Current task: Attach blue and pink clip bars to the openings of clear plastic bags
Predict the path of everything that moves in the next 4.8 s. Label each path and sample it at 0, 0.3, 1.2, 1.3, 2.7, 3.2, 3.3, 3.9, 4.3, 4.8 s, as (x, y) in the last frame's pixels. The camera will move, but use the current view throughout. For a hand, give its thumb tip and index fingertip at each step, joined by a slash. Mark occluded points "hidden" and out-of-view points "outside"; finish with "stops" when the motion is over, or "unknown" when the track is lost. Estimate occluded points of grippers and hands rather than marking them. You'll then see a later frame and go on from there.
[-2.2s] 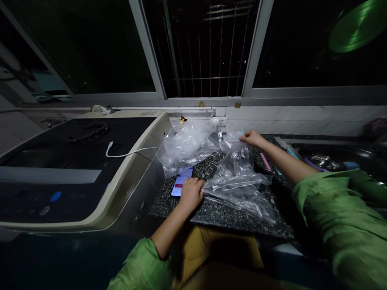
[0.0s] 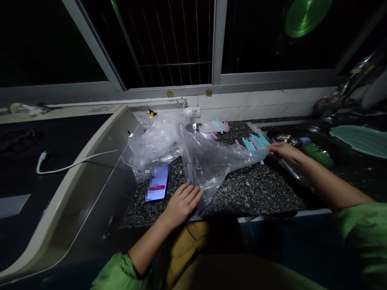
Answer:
clear plastic bag: (212, 161) (221, 172) (227, 176) (228, 179) (224, 97) (223, 158) (221, 167) (213, 173) (205, 173) (211, 172)
left hand: (195, 200)/(204, 192) (183, 218)/(195, 210) (174, 177)/(180, 173) (176, 183)/(182, 178) (183, 69)/(178, 68) (186, 182)/(191, 181) (191, 199)/(195, 198) (175, 215)/(182, 211) (164, 190)/(167, 188) (160, 183)/(163, 183)
right hand: (260, 144)/(271, 152) (274, 153)/(286, 161) (283, 167)/(294, 174) (283, 168)/(293, 174) (310, 46)/(306, 46) (292, 179)/(286, 173) (285, 202)/(276, 195) (233, 142)/(229, 135) (217, 141)/(216, 140) (256, 141)/(252, 141)

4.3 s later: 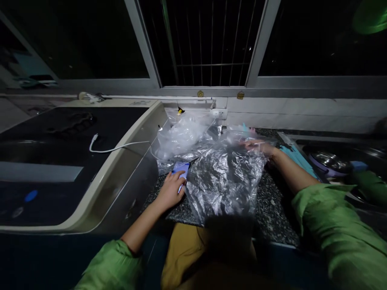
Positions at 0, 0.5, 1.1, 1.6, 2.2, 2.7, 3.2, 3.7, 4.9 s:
clear plastic bag: (226, 179) (232, 180) (246, 186) (235, 188) (238, 190) (241, 179) (236, 185) (235, 189) (265, 132)
left hand: (182, 187)/(185, 186) (180, 179)/(182, 180) (210, 218)/(223, 214) (199, 206)/(208, 202) (208, 236)/(214, 231) (212, 229)/(219, 206) (224, 225)/(227, 220) (232, 221)/(232, 223) (219, 151)/(216, 155)
right hand: (243, 147)/(242, 147) (293, 156)/(286, 155) (318, 179)/(315, 179) (301, 192)/(296, 183) (292, 187)/(301, 195) (294, 155)/(294, 155) (287, 160)/(284, 157) (276, 228)/(269, 216) unknown

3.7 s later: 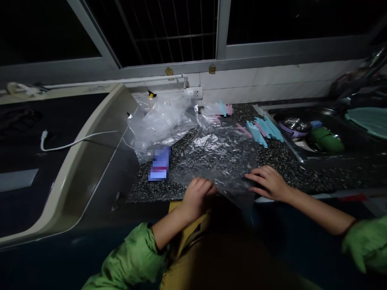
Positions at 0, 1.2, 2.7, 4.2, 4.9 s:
clear plastic bag: (215, 161) (234, 101) (212, 152) (217, 162) (219, 154)
left hand: (214, 188)/(214, 190) (192, 127)/(193, 133) (179, 167)/(177, 172) (191, 190)/(194, 191) (183, 163)/(182, 162)

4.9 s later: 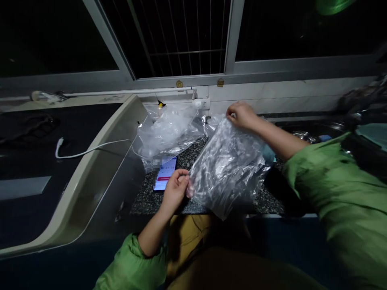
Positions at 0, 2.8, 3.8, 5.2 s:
clear plastic bag: (227, 167) (232, 182) (226, 175) (218, 175)
left hand: (190, 175)/(189, 174) (247, 198)/(251, 181) (213, 206)/(225, 195) (214, 197)/(216, 180)

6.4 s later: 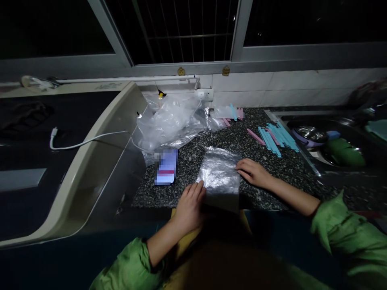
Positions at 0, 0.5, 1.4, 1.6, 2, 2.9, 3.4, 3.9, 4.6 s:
clear plastic bag: (220, 179) (222, 185) (229, 182) (227, 176) (226, 173) (226, 173) (225, 183) (218, 174) (212, 171)
left hand: (209, 212)/(207, 190) (201, 208)/(208, 203) (212, 190)/(221, 184) (214, 186)/(219, 184) (213, 177)/(210, 186) (230, 180)/(234, 167) (228, 170)/(223, 162) (214, 160)/(211, 161) (211, 147)/(207, 152)
right hand: (238, 173)/(233, 173) (246, 187)/(235, 183) (249, 186)/(242, 185) (249, 186)/(247, 190) (244, 179)/(250, 187) (243, 177)/(250, 181) (244, 178)/(247, 179) (228, 155)/(229, 160) (218, 151)/(220, 154)

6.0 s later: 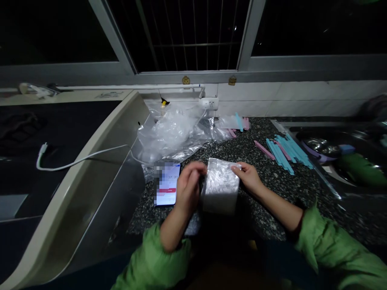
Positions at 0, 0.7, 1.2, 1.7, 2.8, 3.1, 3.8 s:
clear plastic bag: (221, 186) (218, 189) (222, 187) (217, 184) (217, 189) (216, 189) (215, 192)
blue clip bar: hidden hidden hidden (272, 150) (246, 146) (227, 157) (217, 171)
right hand: (231, 167)/(233, 172) (227, 168)/(229, 171) (232, 167)/(231, 168) (277, 155)/(277, 156) (254, 154)/(255, 155) (237, 166)/(238, 164) (229, 177)/(228, 174)

